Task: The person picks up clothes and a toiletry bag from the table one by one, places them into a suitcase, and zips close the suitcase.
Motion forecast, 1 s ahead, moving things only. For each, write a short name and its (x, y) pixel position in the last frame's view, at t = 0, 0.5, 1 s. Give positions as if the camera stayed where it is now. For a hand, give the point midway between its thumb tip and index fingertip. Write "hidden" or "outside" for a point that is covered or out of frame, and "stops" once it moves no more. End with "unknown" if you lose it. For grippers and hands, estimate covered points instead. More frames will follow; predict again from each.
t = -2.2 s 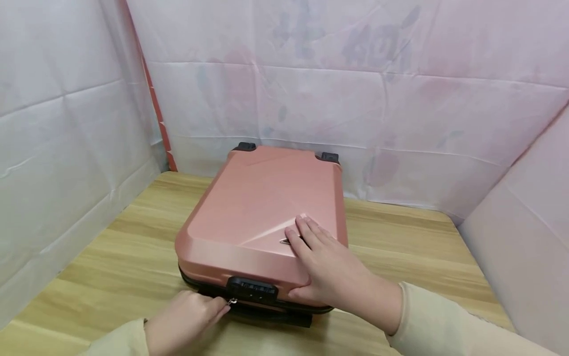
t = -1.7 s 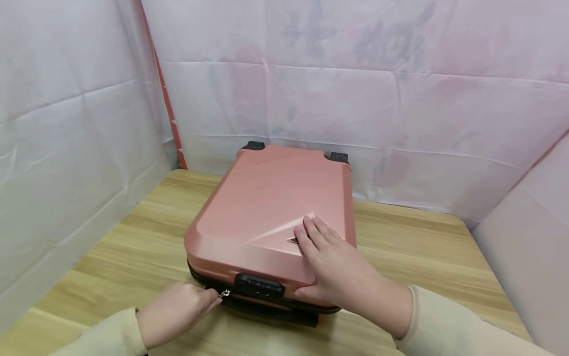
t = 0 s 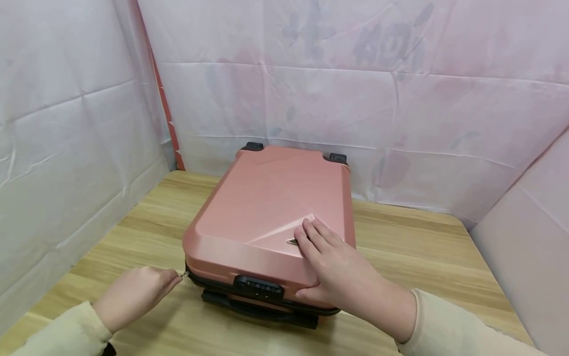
left hand: (182, 288) (177, 278) (178, 262)

